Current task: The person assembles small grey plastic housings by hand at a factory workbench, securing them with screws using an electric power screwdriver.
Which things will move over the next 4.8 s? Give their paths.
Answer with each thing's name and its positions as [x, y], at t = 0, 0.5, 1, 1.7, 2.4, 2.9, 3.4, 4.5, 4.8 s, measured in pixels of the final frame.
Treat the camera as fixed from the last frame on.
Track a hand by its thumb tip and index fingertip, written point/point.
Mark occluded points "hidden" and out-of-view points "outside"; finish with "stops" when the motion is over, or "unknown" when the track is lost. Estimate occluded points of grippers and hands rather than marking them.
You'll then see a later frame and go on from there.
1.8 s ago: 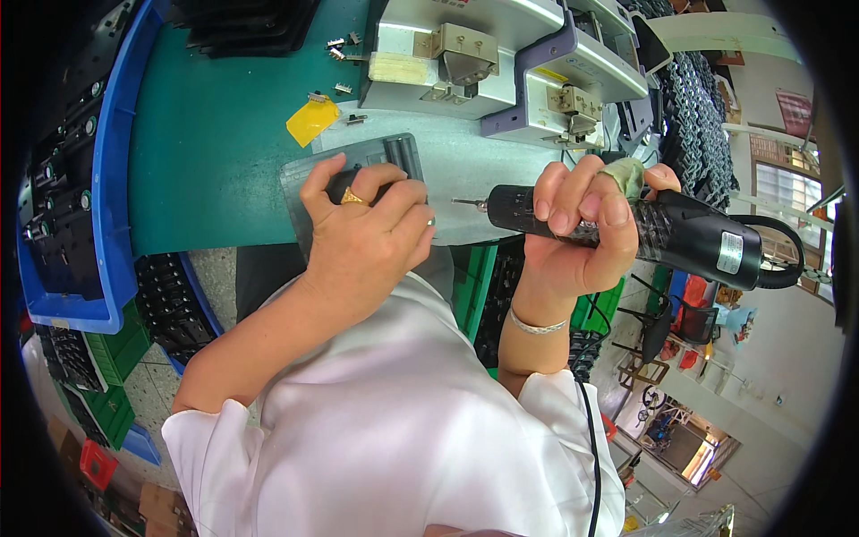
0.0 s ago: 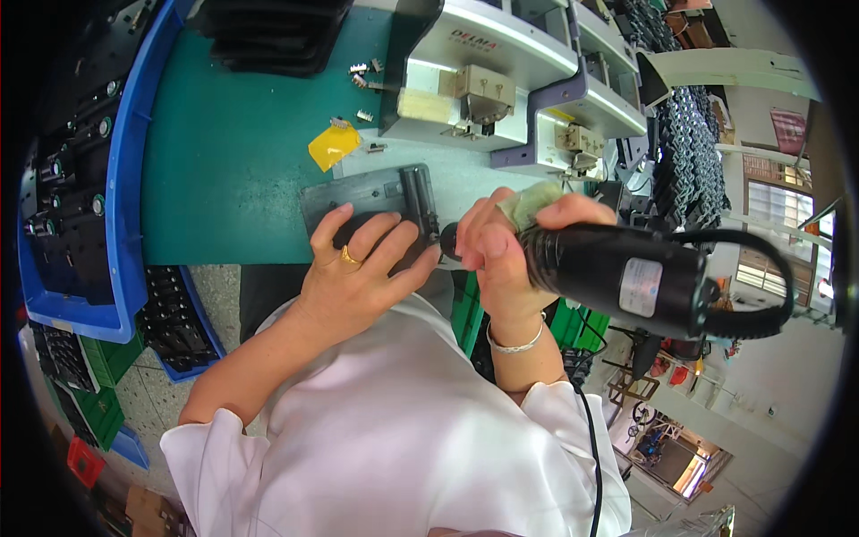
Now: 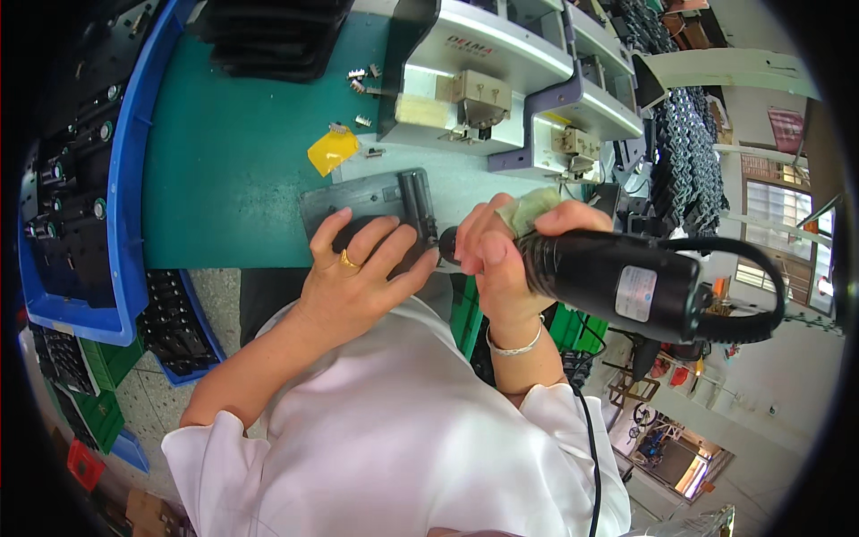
black electric screwdriver: [577, 270] [669, 202] [662, 172] [669, 171] [598, 264] [590, 282] [578, 301] [679, 295] [697, 238]
left hand: [402, 276]/[422, 262] [409, 264]/[430, 251] [409, 266]/[431, 249] [408, 271]/[432, 246] [405, 268]/[430, 247] [406, 263]/[427, 247] [409, 265]/[429, 248] [403, 271]/[428, 250] [397, 268]/[420, 248]
right hand: [481, 229]/[546, 218] [647, 140]/[687, 136] [615, 106]/[663, 104] [606, 127]/[649, 81] [532, 248]/[580, 203] [529, 265]/[584, 225] [514, 280]/[575, 259] [667, 261]/[708, 244] [684, 194]/[716, 192]

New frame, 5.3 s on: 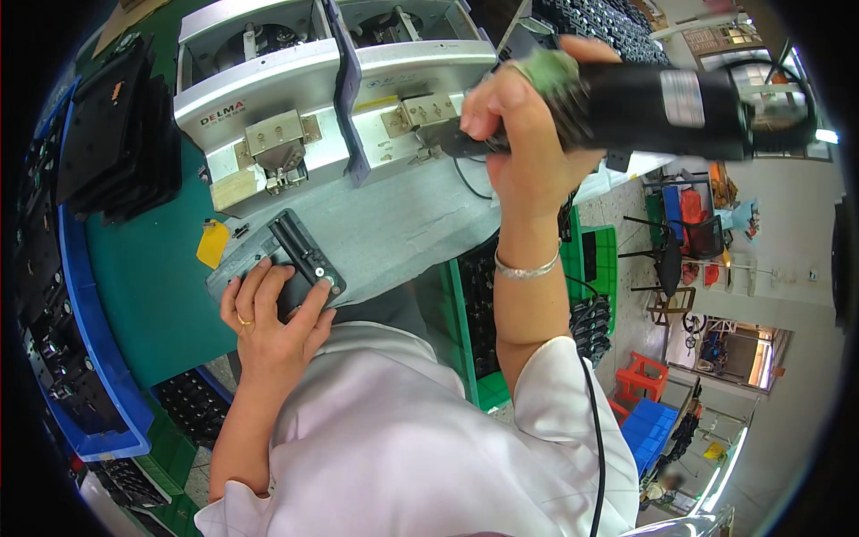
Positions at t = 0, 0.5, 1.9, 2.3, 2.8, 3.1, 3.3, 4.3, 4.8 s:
black electric screwdriver: [591, 113] [592, 145] [407, 285] [385, 292] [342, 328] [333, 333] [357, 317] [344, 352] [323, 350]
dark grey plastic housing: [275, 270] [275, 271] [276, 274] [279, 273] [279, 275] [270, 282] [265, 288] [272, 282] [278, 279]
left hand: [322, 316]/[323, 290] [324, 316]/[324, 288] [300, 334]/[294, 338] [304, 332]/[301, 336] [305, 334]/[302, 333] [300, 336]/[288, 339] [296, 339]/[278, 343] [303, 339]/[274, 311] [306, 335]/[286, 318]
right hand: [503, 77]/[566, 37] [520, 116]/[572, 65] [347, 280]/[398, 188] [303, 294]/[346, 220] [279, 327]/[314, 266] [264, 325]/[300, 279] [283, 313]/[327, 262] [280, 353]/[316, 280] [269, 345]/[295, 284]

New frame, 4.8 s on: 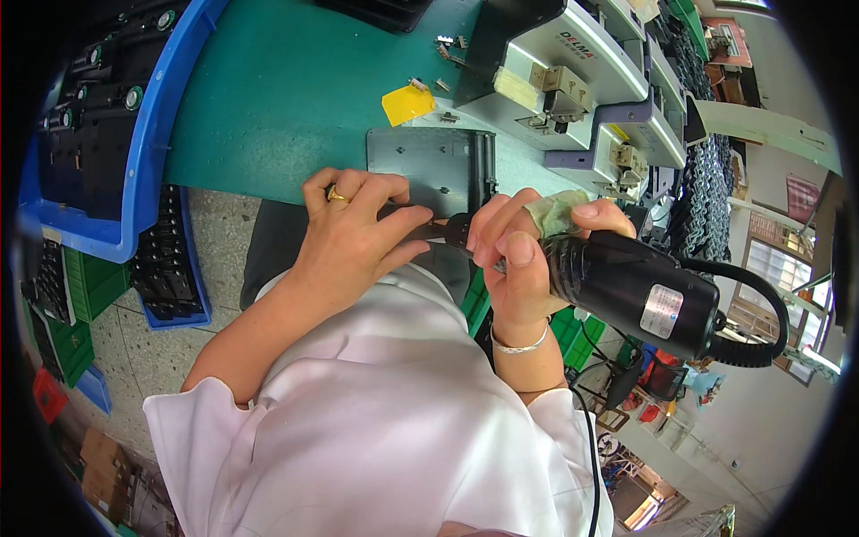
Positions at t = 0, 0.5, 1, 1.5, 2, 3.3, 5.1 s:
black electric screwdriver: [585, 273] [552, 290] [650, 321] [646, 274] [631, 267] [630, 251] [710, 204]
dark grey plastic housing: [429, 181] [428, 175] [388, 192] hidden outside outside outside
left hand: [412, 249]/[419, 221] [398, 241]/[413, 160] [363, 277]/[359, 173] unknown
right hand: [512, 237]/[582, 210] [467, 247]/[524, 237] [645, 304]/[668, 278] [633, 252]/[654, 233] [615, 245]/[632, 231] [627, 231]/[642, 206] [692, 154]/[724, 149]

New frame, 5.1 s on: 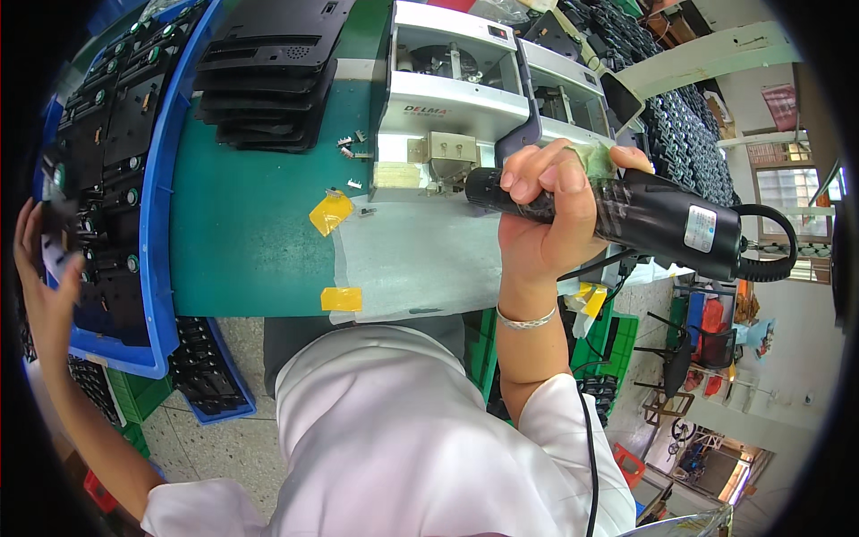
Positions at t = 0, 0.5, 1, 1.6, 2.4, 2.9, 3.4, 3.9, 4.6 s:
black electric screwdriver: [615, 209] [611, 195] [607, 223] [564, 265] [543, 259] [618, 197] [600, 159] [590, 281] [553, 318]
dark grey plastic housing: [56, 222] [356, 289] [376, 267] [370, 264] [369, 266] [370, 263] [369, 264] [374, 262] hidden
left hand: [72, 256]/[37, 205] [346, 356]/[339, 273] [365, 321]/[376, 257] [408, 319]/[420, 300] [420, 302]/[423, 297] [427, 295]/[429, 292] [423, 298]/[425, 295] [411, 290]/[418, 281] unknown
right hand: [569, 167]/[617, 135] [538, 152]/[601, 126] [540, 193]/[591, 147] [490, 252]/[540, 211] [474, 242]/[520, 217] [568, 148]/[612, 135] [523, 129]/[576, 98] [537, 270]/[581, 224] [475, 305]/[534, 269]

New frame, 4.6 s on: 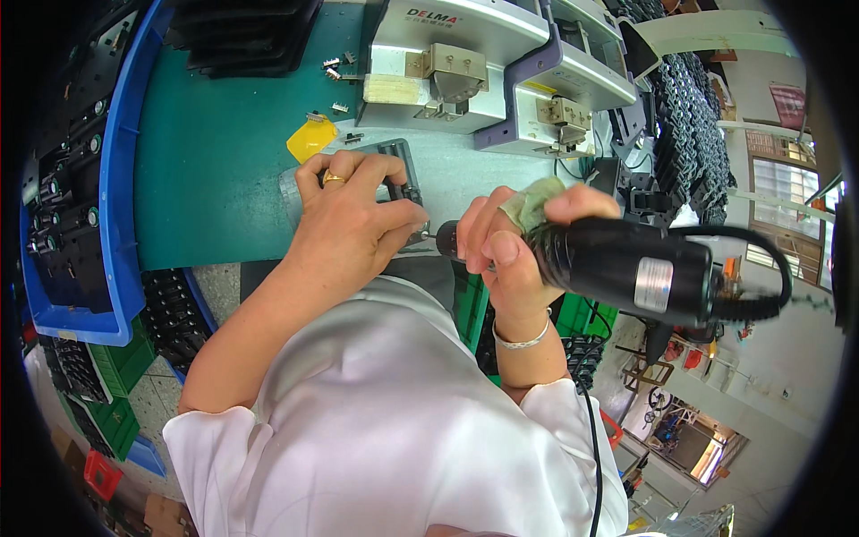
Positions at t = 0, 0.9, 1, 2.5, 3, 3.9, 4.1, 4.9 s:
black electric screwdriver: [580, 258] [695, 241] [694, 234] [700, 180] [697, 213] [649, 244] [646, 246] [552, 240]
right hand: [487, 237]/[556, 200] [686, 188]/[719, 201] [686, 177]/[718, 192] [681, 135]/[705, 128] [696, 178]/[717, 163] [652, 233]/[676, 163] [637, 240]/[666, 164] [451, 219]/[520, 167]

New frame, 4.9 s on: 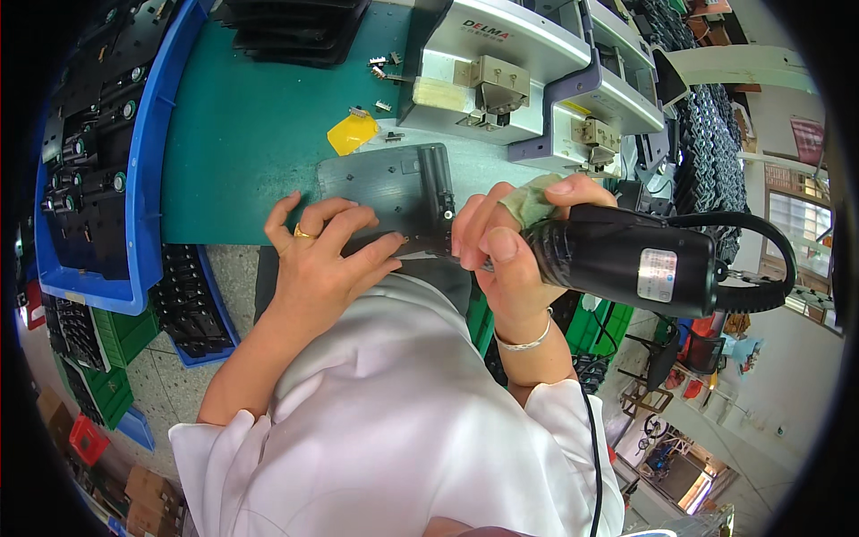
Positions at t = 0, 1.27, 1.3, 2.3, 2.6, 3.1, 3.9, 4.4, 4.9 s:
black electric screwdriver: [580, 254] [590, 284] [619, 286] [701, 245] [707, 219] [685, 258] [519, 287] [488, 299] [613, 274]
left hand: [390, 267]/[390, 245] [407, 268]/[409, 244] [401, 270]/[403, 247] [378, 270]/[378, 245] [379, 269]/[378, 245] [392, 260]/[388, 234] [397, 262]/[392, 239] [395, 261]/[393, 223] [349, 153]/[353, 130]
right hand: [488, 226]/[555, 183] [492, 255]/[558, 231] [539, 250]/[602, 229] [681, 186]/[716, 200] [680, 166]/[715, 170] [677, 229]/[707, 204] [428, 263]/[513, 222] [403, 268]/[484, 245] [577, 248]/[618, 218]

